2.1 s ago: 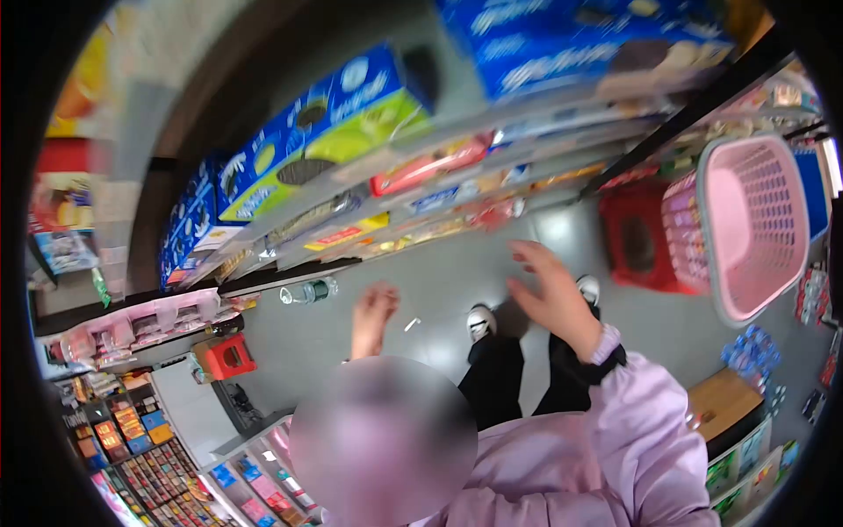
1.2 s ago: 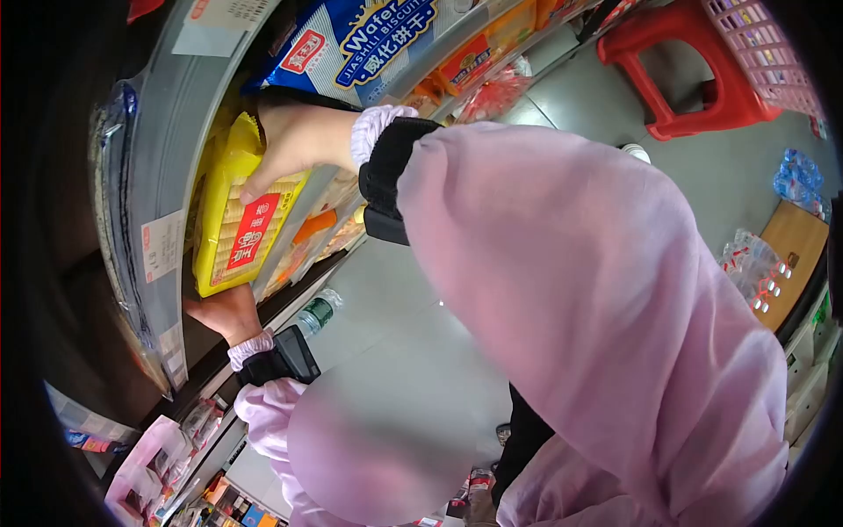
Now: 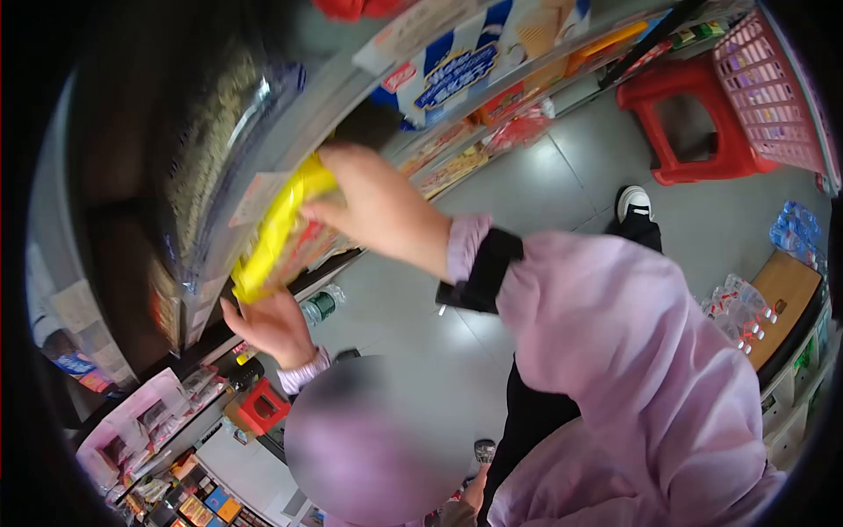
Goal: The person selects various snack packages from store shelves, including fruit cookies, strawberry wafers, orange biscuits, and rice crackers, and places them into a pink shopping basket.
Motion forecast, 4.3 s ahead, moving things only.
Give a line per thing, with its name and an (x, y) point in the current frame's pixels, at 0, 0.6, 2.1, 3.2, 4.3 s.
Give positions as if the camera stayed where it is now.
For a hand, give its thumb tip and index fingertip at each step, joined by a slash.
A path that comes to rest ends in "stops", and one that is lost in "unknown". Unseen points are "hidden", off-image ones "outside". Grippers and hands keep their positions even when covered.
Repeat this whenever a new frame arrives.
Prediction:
yellow egg roll pack: (285, 231) (756, 323) (769, 49) (772, 89) (772, 89)
left hand: (223, 300)/(237, 260) (711, 458)/(707, 406) unknown
right hand: (312, 207)/(324, 175) (830, 312)/(820, 290) unknown

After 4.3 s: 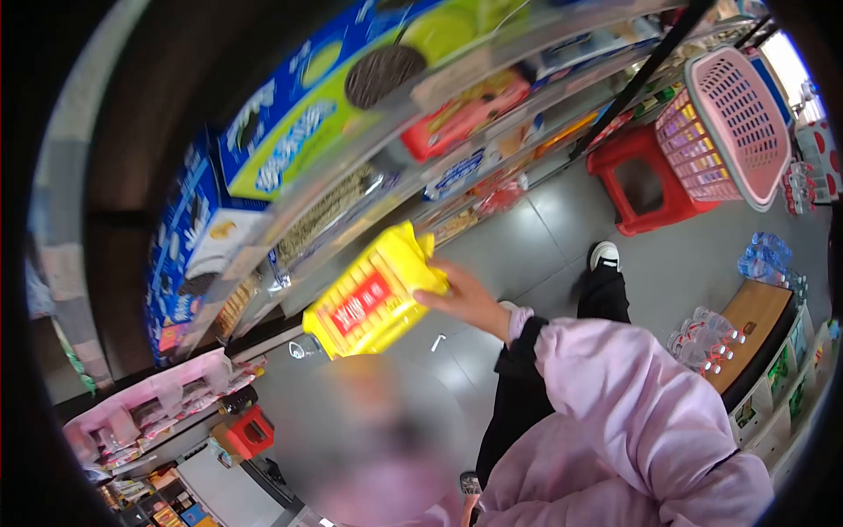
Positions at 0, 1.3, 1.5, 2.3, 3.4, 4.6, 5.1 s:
yellow egg roll packs: (371, 294) (731, 123) (722, 127) (733, 114) (736, 136) stops
blue and white wafer packs: (472, 169) hidden hidden hidden (466, 150) (469, 163) (478, 179)
left hand: (334, 358)/(340, 331) (734, 76)/(726, 78) (727, 84)/(718, 83) (778, 127)/(760, 110) (435, 160)/(419, 154) (429, 162)/(427, 159) (429, 186)/(422, 189)
right hand: (418, 296)/(424, 270) (781, 138)/(770, 134) (761, 144)/(752, 140) (774, 134)/(773, 124) (514, 123)/(516, 105) (517, 126)/(521, 123) (543, 133)/(544, 127)

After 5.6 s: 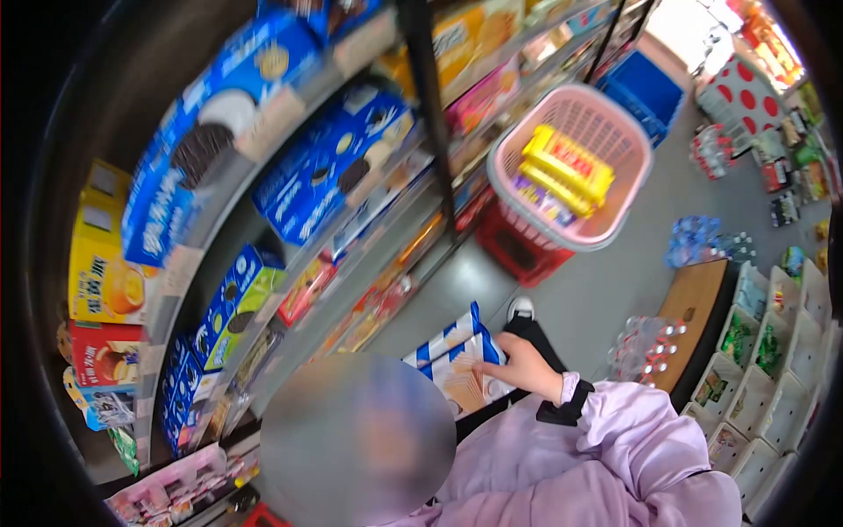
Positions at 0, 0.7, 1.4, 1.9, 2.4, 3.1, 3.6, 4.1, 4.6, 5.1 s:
yellow egg roll packs: (568, 169) (568, 169) (568, 169) (568, 169) (568, 169) (569, 163) (570, 162) (620, 168) (618, 158) (618, 158)
blue and white wafer packs: (450, 369) (603, 147) (570, 167) (569, 159) (569, 171) (549, 198) (553, 200) (608, 203) (613, 196) (613, 196)
pink shopping basket: (569, 169) (569, 169) (569, 169) (569, 169) (569, 169) (559, 188) (560, 184) (612, 190) (627, 171) (627, 171)
left hand: (392, 400)/(377, 392) (568, 124)/(541, 113) (533, 170)/(521, 149) (540, 158)/(524, 135) (540, 166)/(525, 148) (523, 212)/(517, 214) (543, 217)/(531, 217) (611, 225)/(599, 222) (608, 224)/(597, 219) (463, 159)/(449, 157)
right hand: (480, 369)/(486, 350) (642, 183)/(642, 169) (603, 189)/(595, 184) (615, 189)/(606, 185) (605, 199)/(610, 196) (594, 233)/(586, 234) (594, 226)/(588, 229) (622, 226)/(621, 229) (672, 287)/(669, 288) (508, 145)/(498, 133)

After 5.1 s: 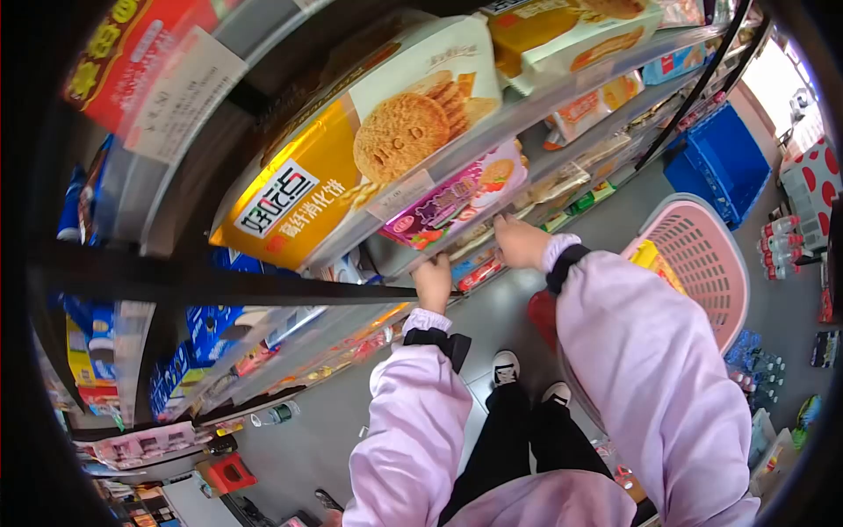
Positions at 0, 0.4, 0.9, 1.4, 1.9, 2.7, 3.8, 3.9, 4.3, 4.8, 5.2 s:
cream soda cracker bag: (472, 241) (482, 250) (498, 266) (462, 414) (285, 407) (260, 390) hidden hidden hidden hidden hidden
cream soda cracker bag: (547, 195) (547, 195) (547, 195) (547, 195) (547, 195) (547, 195) (547, 195) (547, 195) (548, 191) (549, 219) (477, 364)
left hand: (445, 252)/(431, 242) (444, 243)/(438, 237) (483, 291)/(474, 282) (458, 467)/(450, 446) (269, 434)/(262, 427) (232, 394)/(227, 393) (450, 345)/(454, 323) (482, 293)/(482, 273) (511, 194)/(505, 190) (510, 239)/(522, 240) (458, 412)/(470, 395)
right hand: (504, 249)/(499, 225) (472, 218)/(474, 210) (532, 274)/(547, 250) (507, 485)/(518, 462) (293, 431)/(295, 415) (239, 392)/(239, 386) (520, 280)/(521, 257) (569, 242)/(572, 223) (565, 188)/(571, 161) (580, 219)/(605, 225) (537, 415)/(563, 393)

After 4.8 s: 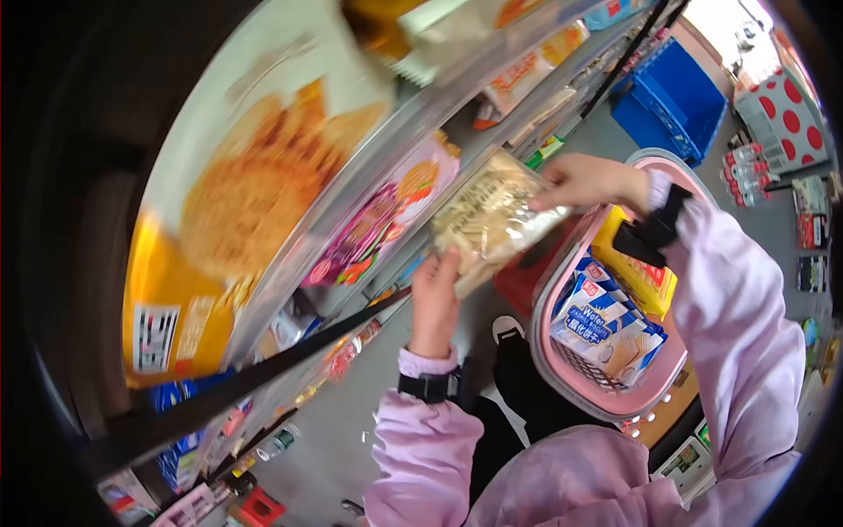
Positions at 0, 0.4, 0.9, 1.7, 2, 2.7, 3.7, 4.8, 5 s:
cream soda cracker bag: (494, 217) (474, 377) (322, 457) (261, 417) stops
cream soda cracker bag: (544, 121) (544, 121) (544, 121) (544, 121) (544, 121) (544, 121) (539, 110) (539, 255) (511, 369)
left hand: (451, 246)/(467, 243) (437, 448)/(446, 425) (311, 501)/(314, 491) (236, 433)/(238, 432) (246, 448)/(233, 443) (415, 444)/(418, 433) (525, 130)/(498, 119) (502, 306)/(510, 293) (475, 414)/(483, 398)
right hand: (532, 210)/(563, 207) (516, 456)/(541, 427) (337, 497)/(338, 487) (248, 423)/(249, 414) (261, 443)/(255, 426) (446, 476)/(436, 456) (557, 109)/(558, 83) (603, 263)/(606, 254) (581, 399)/(604, 391)

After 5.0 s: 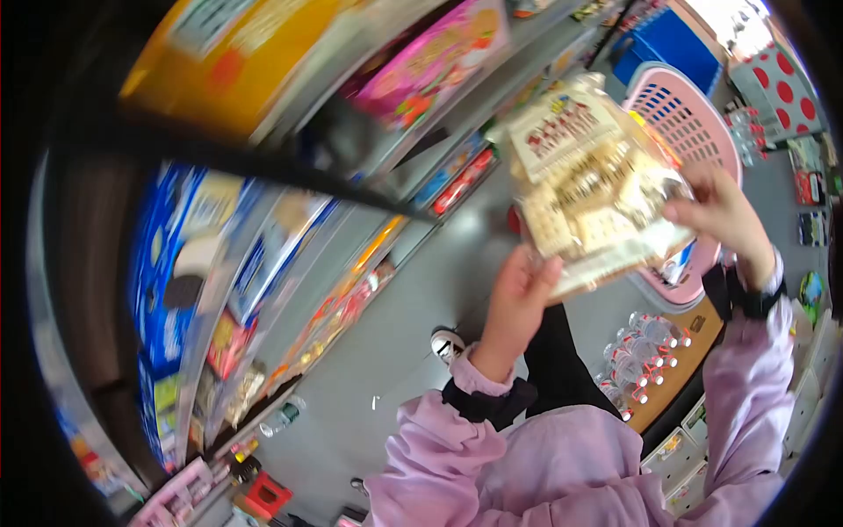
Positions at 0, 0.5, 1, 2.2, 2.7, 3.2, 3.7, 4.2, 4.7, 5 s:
cream soda cracker bag: (593, 184) (285, 474) (257, 387) hidden hidden hidden hidden hidden hidden (254, 354)
orange and green rice cracker pack: hidden hidden hidden (571, 54) (571, 54) (568, 52) (566, 51) (563, 50) (556, 127) (543, 215)
left hand: (555, 260)/(558, 247) (358, 468)/(356, 452) (254, 385)/(256, 378) (472, 360)/(465, 333) (606, 64)/(592, 58) (574, 35)/(559, 22) (569, 11)/(572, 13) (561, 33)/(572, 40) (565, 149)/(570, 142) (549, 286)/(533, 256)
right hand: (666, 215)/(683, 208) (416, 450)/(434, 444) (275, 368)/(286, 355) (577, 342)/(559, 322) (667, 40)/(656, 28) (589, 36)/(583, 32) (587, 39)/(584, 38) (592, 23)/(597, 20) (612, 91)/(613, 100) (626, 232)/(609, 202)

